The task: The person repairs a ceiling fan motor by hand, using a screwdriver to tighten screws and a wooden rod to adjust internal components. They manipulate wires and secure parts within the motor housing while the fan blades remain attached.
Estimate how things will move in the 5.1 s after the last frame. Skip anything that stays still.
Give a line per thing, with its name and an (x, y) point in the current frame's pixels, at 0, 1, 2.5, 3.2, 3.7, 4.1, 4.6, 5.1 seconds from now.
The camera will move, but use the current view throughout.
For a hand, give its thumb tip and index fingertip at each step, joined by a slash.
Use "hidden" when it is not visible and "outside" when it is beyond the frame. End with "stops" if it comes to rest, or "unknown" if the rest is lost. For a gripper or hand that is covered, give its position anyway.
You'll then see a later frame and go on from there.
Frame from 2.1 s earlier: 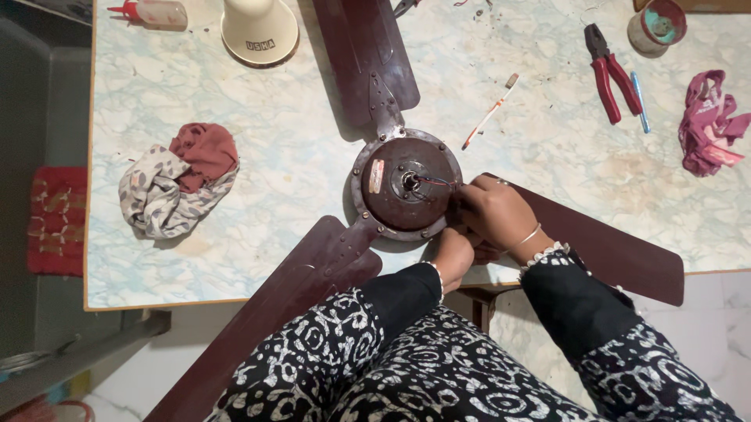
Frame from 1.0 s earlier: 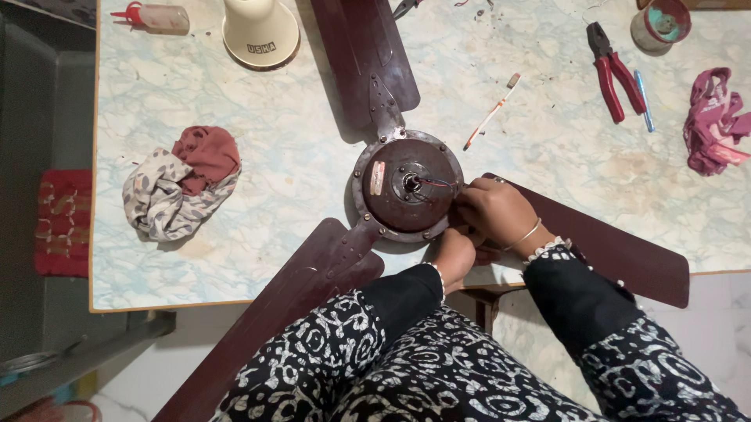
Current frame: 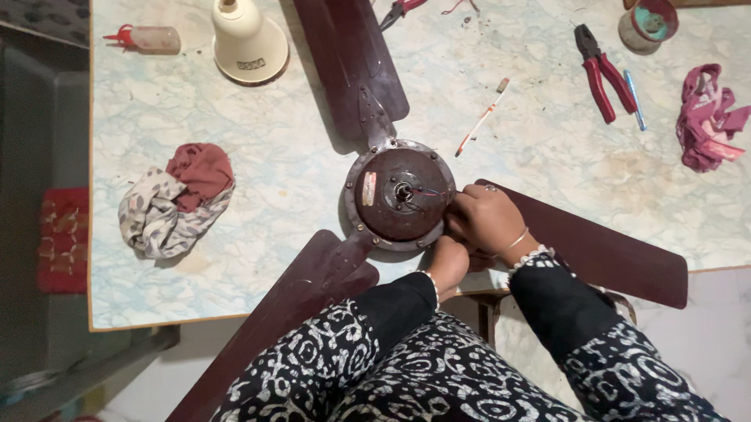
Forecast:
maroon three-blade ceiling fan: (401, 195) (398, 194) (404, 205) (402, 194) (427, 193) (425, 197) (407, 198) (432, 207)
yellow and black screwdriver: hidden hidden hidden hidden (465, 200) (462, 201) (539, 108) (501, 164)
left hand: (471, 243)/(488, 246) (467, 245)/(479, 242) (468, 253)/(468, 266) (512, 192)/(515, 195) (463, 181)/(462, 179) (456, 189)/(460, 183) (488, 97)/(492, 76) (460, 150)/(469, 122)
right hand: (449, 218)/(456, 210) (448, 214)/(457, 209) (533, 211)/(537, 212) (535, 231)/(537, 239) (539, 229)/(542, 232) (538, 226)/(544, 227) (527, 210)/(535, 212) (565, 161)/(581, 142)

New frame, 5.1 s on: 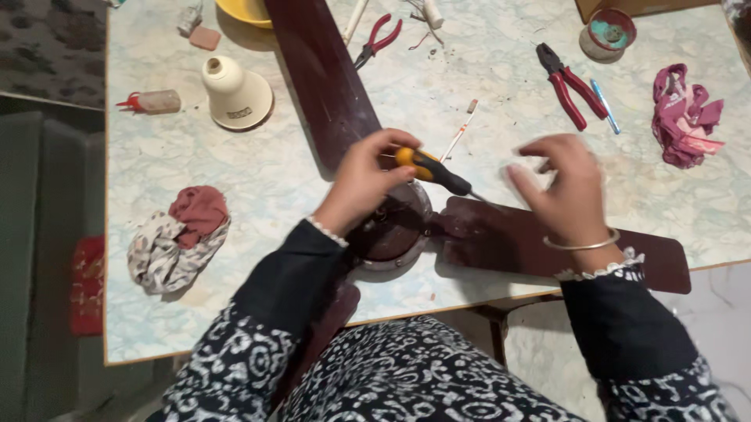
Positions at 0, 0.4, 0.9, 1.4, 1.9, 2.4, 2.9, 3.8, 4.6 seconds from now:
maroon three-blade ceiling fan: (385, 229) (385, 229) (380, 206) (382, 206) stops
yellow and black screwdriver: (452, 181) (490, 181) (480, 205) (467, 205) (470, 202) (471, 202) (465, 203) (457, 203) (447, 208)
left hand: (412, 171)/(417, 145) (435, 190)/(419, 131) (390, 250)/(365, 180) stops
right hand: (514, 172)/(527, 154) (475, 195)/(495, 157) (482, 213)/(499, 183) (486, 221)/(472, 185) (477, 210)/(484, 176) (478, 209)/(485, 175) (476, 216)/(477, 179) (450, 178)/(486, 179) (461, 216)/(456, 188)

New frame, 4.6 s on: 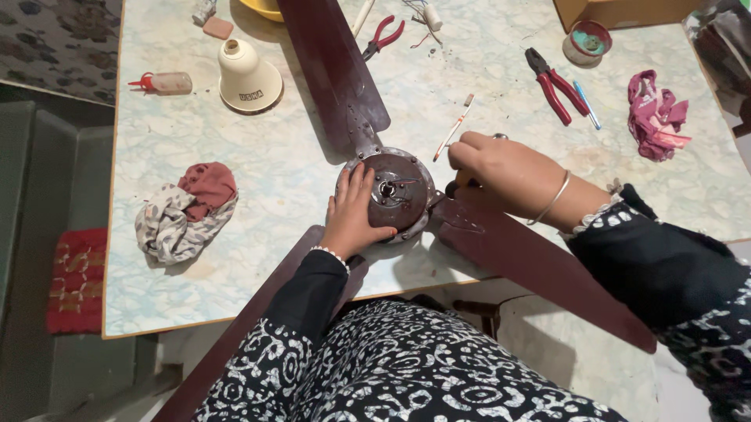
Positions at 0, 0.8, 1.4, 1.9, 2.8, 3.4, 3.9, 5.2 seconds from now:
maroon three-blade ceiling fan: (387, 192) (387, 192) (378, 207) (372, 220) stops
yellow and black screwdriver: (453, 189) (561, 159) (581, 317) (604, 269) (462, 214) (444, 208) (428, 205) (429, 200)
left hand: (393, 237)/(370, 170) (396, 233)/(364, 169) (410, 162)/(412, 158) (420, 200)/(416, 198) (420, 207)/(419, 202) stops
right hand: (465, 197)/(462, 170) (594, 190)/(609, 182) (558, 319)/(578, 331) (585, 271)/(587, 276) (492, 235)/(484, 206) (472, 228)/(457, 203) (465, 222)/(437, 201) (455, 209)/(457, 190)

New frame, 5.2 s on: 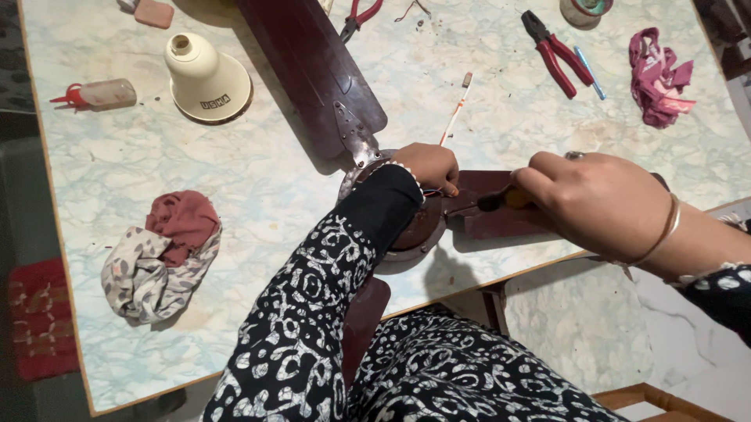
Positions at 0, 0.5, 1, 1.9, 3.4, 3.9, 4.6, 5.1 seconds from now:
maroon three-blade ceiling fan: (399, 218) (399, 219) (399, 215) (396, 209) (390, 210) (389, 209) (404, 197) (394, 195)
yellow and black screwdriver: (490, 203) (479, 210) (482, 208) (480, 203) (477, 204) (481, 215) (636, 207) (523, 214)
left hand: (450, 198)/(446, 189) (450, 198)/(445, 189) (452, 196)/(446, 188) (449, 194)/(444, 186) (444, 193)/(439, 184) (443, 196)/(436, 186) (408, 138)/(408, 132) (342, 177)/(337, 183)
right hand: (525, 209)/(525, 188) (517, 223)/(502, 205) (498, 212)/(519, 199) (498, 219)/(496, 199) (478, 217)/(495, 206) (492, 231)/(496, 211) (666, 235)/(617, 237) (529, 243)/(502, 234)

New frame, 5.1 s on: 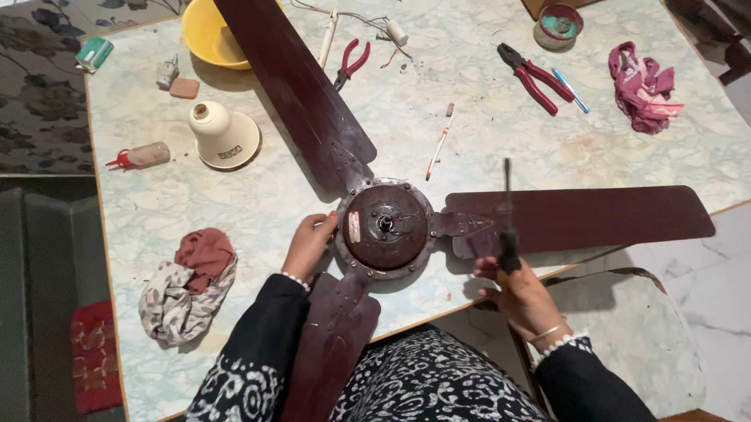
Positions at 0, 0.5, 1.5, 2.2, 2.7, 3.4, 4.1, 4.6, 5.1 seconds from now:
maroon three-blade ceiling fan: (385, 226) (380, 232) (388, 230) (398, 206) (397, 198) (396, 192) stops
yellow and black screwdriver: (508, 238) (503, 219) (480, 235) (492, 201) (535, 208) (474, 195) (470, 196) stops
left hand: (331, 215)/(331, 219) (347, 218)/(344, 227) (356, 211)/(347, 215) (367, 187)/(357, 196) (384, 205)/(353, 162) (402, 225)/(366, 156) stops
right hand: (515, 268)/(491, 260) (508, 254)/(500, 243) (479, 267)/(469, 255) (494, 236)/(483, 227) (556, 240)/(556, 205) (524, 198)/(482, 190) (520, 201)/(484, 195) (499, 199)/(479, 196) (498, 201)/(484, 198)

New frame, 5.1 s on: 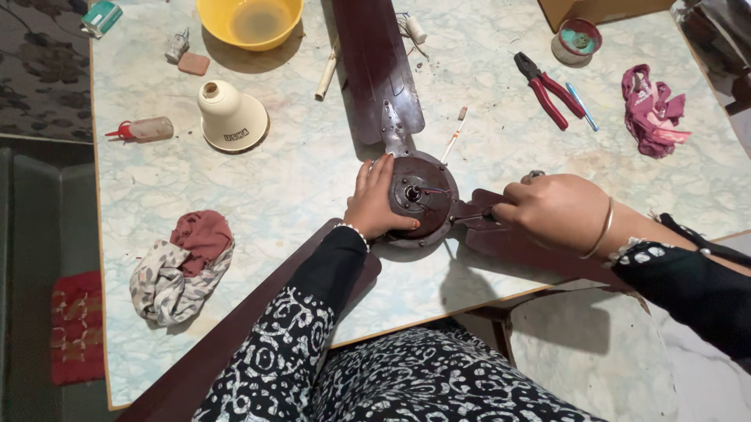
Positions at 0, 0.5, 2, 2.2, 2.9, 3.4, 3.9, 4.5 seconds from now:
yellow and black screwdriver: (490, 213) (497, 214) (529, 146) (524, 145) (501, 153) stops
cream-colored rod: (327, 74) (327, 74) (327, 74) (327, 74) (327, 74) (320, 53) (320, 70) (362, 111)
left hand: (414, 229)/(389, 155) (417, 229)/(388, 156) (418, 226)/(388, 154) (417, 227)/(389, 154) (384, 219)/(377, 162) (323, 74)/(309, 60) (312, 97)/(302, 97) (343, 144)/(358, 167)
right hand: (520, 220)/(505, 215) (499, 220)/(499, 203) (558, 162)/(565, 158) (542, 158)/(547, 155) (505, 170)/(516, 156) (454, 123)/(459, 119) (449, 124)/(454, 123) (441, 136)/(430, 141)

